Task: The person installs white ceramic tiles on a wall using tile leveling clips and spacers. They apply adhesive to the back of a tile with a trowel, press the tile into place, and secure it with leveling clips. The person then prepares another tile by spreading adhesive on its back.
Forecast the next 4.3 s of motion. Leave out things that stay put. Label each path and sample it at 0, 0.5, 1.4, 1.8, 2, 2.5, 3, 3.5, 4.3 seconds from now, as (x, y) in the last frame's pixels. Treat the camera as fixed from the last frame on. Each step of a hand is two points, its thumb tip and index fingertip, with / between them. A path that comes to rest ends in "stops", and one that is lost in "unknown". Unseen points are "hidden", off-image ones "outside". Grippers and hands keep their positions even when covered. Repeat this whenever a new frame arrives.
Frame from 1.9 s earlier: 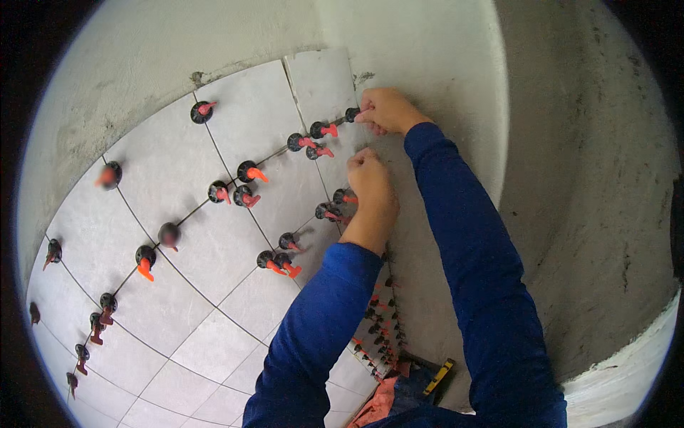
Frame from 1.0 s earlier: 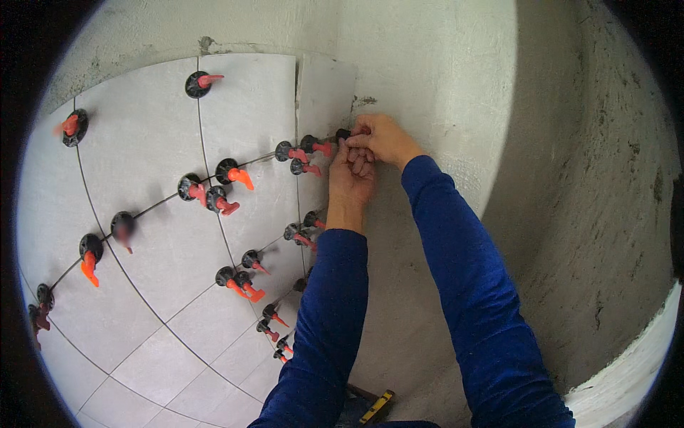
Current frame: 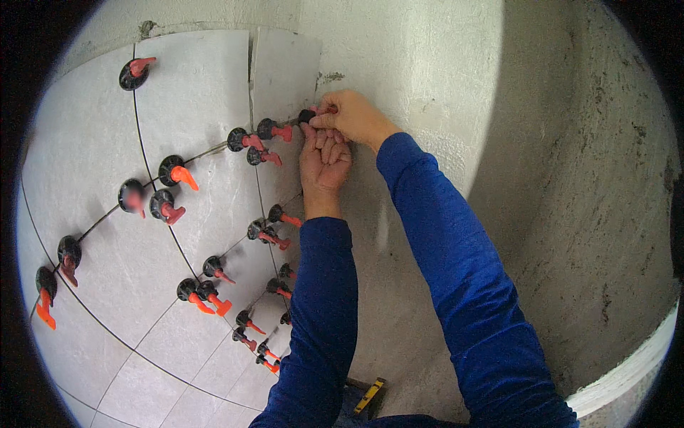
left hand: (301, 124)/(316, 132) (299, 121)/(315, 123) (299, 119)/(315, 118) (302, 110)/(313, 122) (308, 106)/(319, 108) (308, 107)/(322, 99) (309, 108)/(323, 104) (299, 118)/(315, 121) (321, 41)/outside
right hand: (311, 125)/(322, 121) (317, 124)/(314, 115) (326, 123)/(322, 113) (328, 125)/(324, 115) (328, 125)/(320, 115) (332, 125)/(324, 116) (332, 128)/(325, 117) (334, 129)/(331, 118) (328, 128)/(325, 120)

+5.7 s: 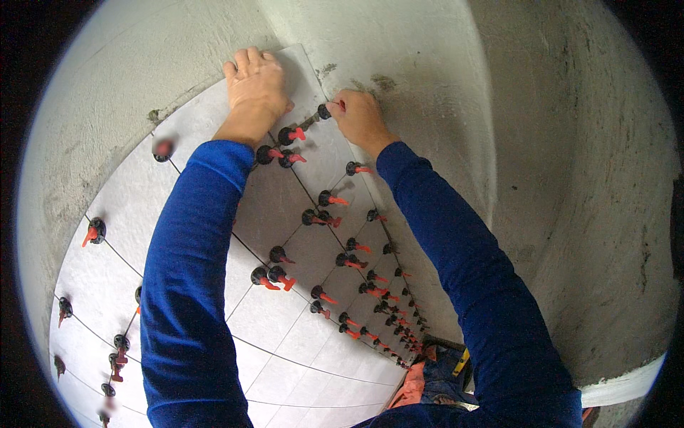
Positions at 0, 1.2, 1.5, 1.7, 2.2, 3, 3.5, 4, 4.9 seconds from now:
black and red tile leveling clip: (326, 110) (329, 100) (314, 78) (301, 77) (293, 78) (292, 81) (291, 83) (290, 82) (330, 109)
right hand: (327, 106)/(337, 110) (337, 90)/(337, 103) (325, 70)/(315, 81) (315, 67)/(301, 81) (305, 71)/(294, 79) (302, 75)/(291, 83) (301, 71)/(292, 86) (300, 70)/(295, 84) (337, 108)/(338, 106)

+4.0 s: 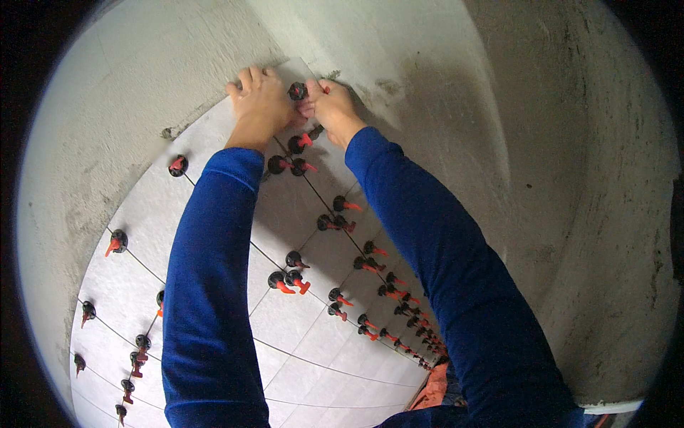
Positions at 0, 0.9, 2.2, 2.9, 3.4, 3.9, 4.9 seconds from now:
black and red tile leveling clip: (298, 91) (339, 115) (335, 116) stops
left hand: (296, 117)/(266, 75) (296, 118)/(271, 71) (295, 108)/(269, 70) (287, 106)/(263, 67) (279, 105)/(263, 69) (293, 111)/(265, 70) (293, 108)/(274, 70)
right hand: (306, 78)/(303, 92) (346, 113)/(347, 111) (351, 116)/(342, 110) (336, 114)/(343, 107) (337, 110)/(349, 106) (340, 108)/(353, 106) (338, 117)/(349, 115)

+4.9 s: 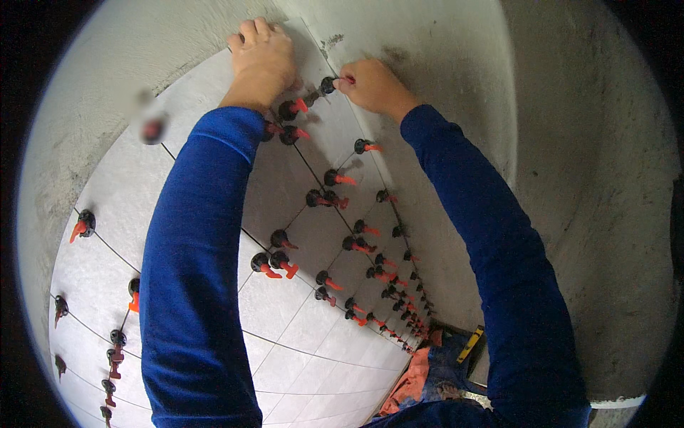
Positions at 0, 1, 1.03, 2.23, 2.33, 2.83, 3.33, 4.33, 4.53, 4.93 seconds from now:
left hand: (287, 74)/(269, 33) (289, 88)/(283, 33) (288, 88)/(285, 33) (324, 99)/(324, 74) (325, 97)/(326, 72) (324, 91)/(327, 76) (296, 68)/(294, 42) (264, 85)/(246, 45) stops
right hand: (336, 85)/(347, 85) (333, 91)/(331, 83) (333, 90)/(331, 82) (333, 84)/(341, 91) (335, 84)/(343, 92) (334, 85)/(343, 92) (334, 86)/(346, 89) (327, 76)/(340, 70) (302, 98)/(308, 82) (298, 106)/(300, 101)

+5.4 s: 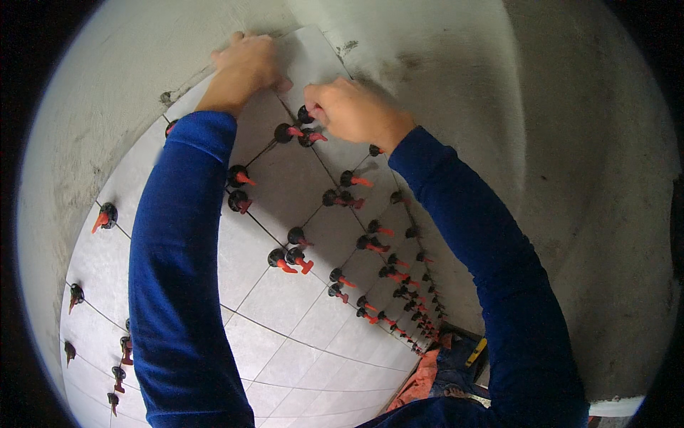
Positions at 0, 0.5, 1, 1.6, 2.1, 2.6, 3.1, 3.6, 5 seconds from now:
black and red tile leveling clip: hidden hidden hidden (345, 65) (305, 67) (275, 65) (281, 63) (298, 39) (307, 36)
left hand: (279, 86)/(264, 53) (280, 86)/(262, 50) (280, 87)/(263, 50) (277, 76)/(263, 46) (265, 57)/(258, 49) (260, 46)/(257, 47) (267, 48)/(263, 46) (294, 26)/(266, 39) (299, 28)/(265, 43)
right hand: (320, 114)/(314, 108) (317, 120)/(320, 110) (314, 116)/(317, 108) (316, 80)/(331, 79) (291, 47)/(302, 64) (283, 62)/(287, 57) (287, 58)/(289, 56) (307, 38)/(312, 35) (318, 33)/(318, 30)

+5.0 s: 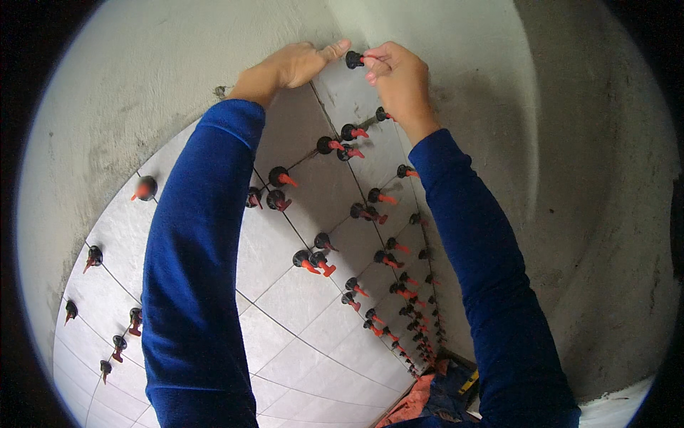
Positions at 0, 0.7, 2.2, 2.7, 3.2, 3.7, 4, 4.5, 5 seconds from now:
black and red tile leveling clip: (356, 60) (349, 64) (320, 75) (330, 75) (341, 67) (334, 68) (337, 51) (416, 66) (337, 93)
left hand: (349, 50)/(314, 58) (340, 57)/(315, 60) (320, 63)/(320, 57) (321, 61)/(317, 58) (339, 58)/(323, 59) (340, 64)/(317, 63) (338, 85)/(314, 61) (330, 94)/(313, 62) (318, 69)/(313, 62)
right hand: (367, 58)/(366, 56) (361, 64)/(361, 65) (329, 72)/(332, 68) (341, 70)/(345, 70) (352, 60)/(355, 60) (345, 62)/(345, 63) (346, 52)/(348, 53) (424, 71)/(424, 67) (352, 93)/(346, 90)

